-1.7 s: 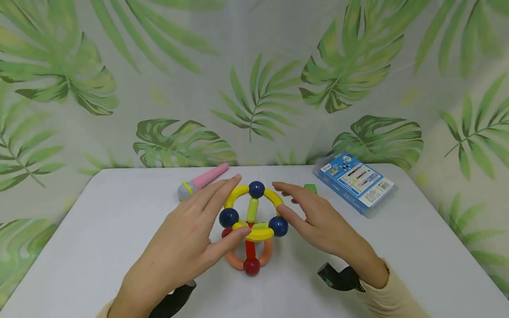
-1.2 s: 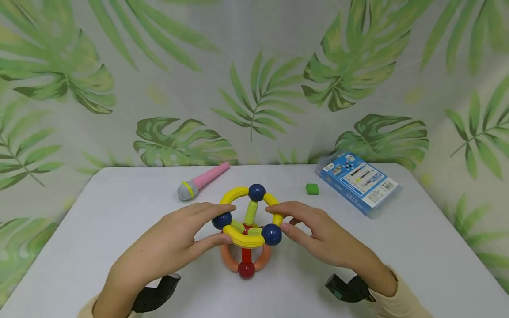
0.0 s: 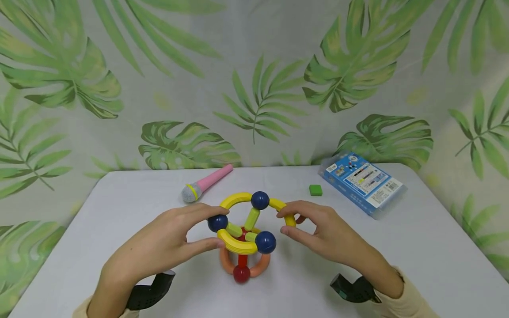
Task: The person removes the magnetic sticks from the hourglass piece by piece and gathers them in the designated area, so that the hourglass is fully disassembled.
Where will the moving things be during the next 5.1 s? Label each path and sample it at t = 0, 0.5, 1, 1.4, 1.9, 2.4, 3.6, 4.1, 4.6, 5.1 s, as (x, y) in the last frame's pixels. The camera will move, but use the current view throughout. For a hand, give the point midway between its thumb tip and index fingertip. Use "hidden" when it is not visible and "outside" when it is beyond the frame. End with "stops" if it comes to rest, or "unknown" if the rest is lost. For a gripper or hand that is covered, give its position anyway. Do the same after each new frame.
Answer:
magnetic stick hourglass: (243, 238) (243, 239) (243, 239) (240, 237) (235, 231) (235, 231) (244, 237) (249, 244) stops
curved yellow magnetic stick: (285, 210) (288, 200) (296, 194) (302, 205) (298, 229) stops
curved yellow magnetic stick: (235, 198) (235, 198) (235, 198) (235, 198) (235, 198) (235, 198) (235, 198) (235, 198) (262, 209) (260, 215)
dark blue magnetic ball: (260, 201) (260, 201) (260, 201) (260, 201) (260, 201) (260, 201) (260, 201) (269, 206) (273, 209) (276, 214)
left hand: (231, 228) (231, 229) (230, 229) (227, 228) (221, 223) (222, 223) (229, 226) (234, 232) stops
right hand: (283, 222) (294, 204) (303, 197) (304, 207) (302, 229) (301, 223) (281, 211) (277, 212) (277, 213) (279, 217)

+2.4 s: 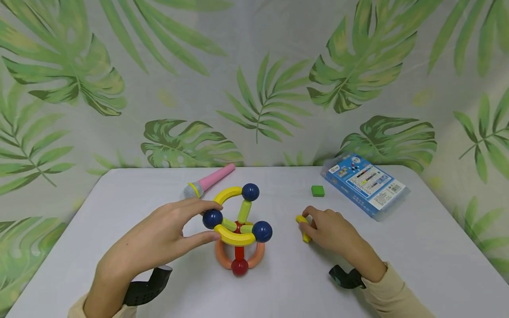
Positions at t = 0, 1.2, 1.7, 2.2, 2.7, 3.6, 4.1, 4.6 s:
magnetic stick hourglass: (238, 231) (248, 237) (252, 244) stops
curved yellow magnetic stick: (227, 193) (227, 193) (227, 193) (269, 210) (268, 216) stops
dark blue magnetic ball: (251, 192) (251, 192) (275, 207) (279, 211) (282, 215) (284, 216) (286, 215) (290, 218)
left hand: (226, 223) (232, 226) (238, 232) stops
right hand: (303, 224) (284, 211) (280, 212) (280, 214) (282, 217) stops

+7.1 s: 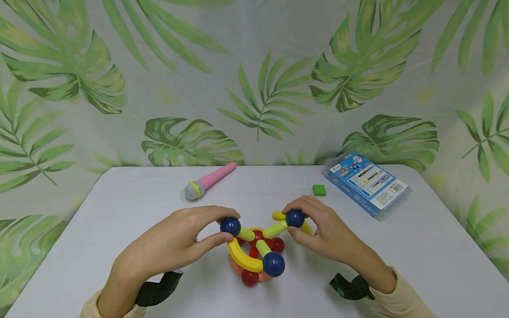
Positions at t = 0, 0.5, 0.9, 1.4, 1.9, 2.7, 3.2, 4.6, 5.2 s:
curved yellow magnetic stick: (278, 216) (278, 217) (280, 221) (281, 222) (282, 223) (283, 224) hidden (353, 262) (353, 262)
dark blue magnetic ball: (294, 218) (296, 219) (299, 219) (300, 219) (301, 220) (305, 220) (301, 220) (293, 219) (330, 189)
right hand: (288, 220) (290, 222) (293, 222) (293, 222) (294, 223) (293, 223) (288, 223) (290, 220) (329, 192)

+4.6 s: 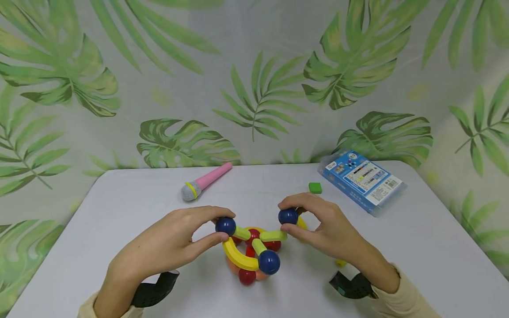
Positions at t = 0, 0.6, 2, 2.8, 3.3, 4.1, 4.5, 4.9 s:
curved yellow magnetic stick: (302, 224) (302, 224) (302, 224) (302, 224) (302, 224) (296, 230) (301, 237) (306, 239)
curved yellow magnetic stick: (341, 262) (341, 262) (341, 262) (354, 271) (323, 243) (305, 234) (309, 241) (315, 242)
dark blue magnetic ball: (288, 217) (325, 187) (322, 200) stops
right hand: (284, 218) (324, 189) (333, 194) (341, 261) (316, 231) (296, 215) (296, 228) (304, 228)

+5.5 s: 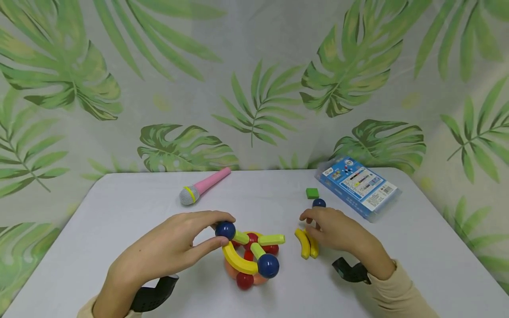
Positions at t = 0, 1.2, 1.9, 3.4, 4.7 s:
short light green magnetic stick: (271, 239) (271, 241) (273, 240) (283, 230) (292, 223)
right hand: (305, 226) (269, 243) (272, 242) (282, 230) (290, 223)

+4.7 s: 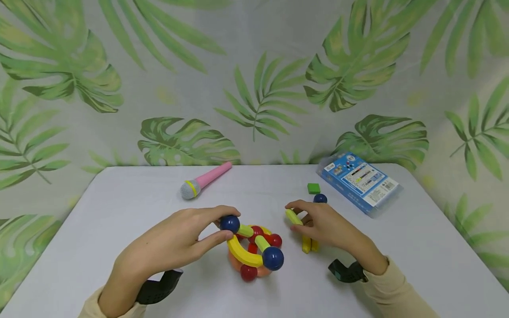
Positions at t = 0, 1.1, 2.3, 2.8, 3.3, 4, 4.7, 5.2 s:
short light green magnetic stick: (293, 218) (324, 199) (301, 279) (302, 280) (303, 289) (303, 289) hidden hidden
right hand: (292, 219) (324, 202) (303, 285) (303, 280) (279, 253) (265, 269) (259, 280) (256, 277)

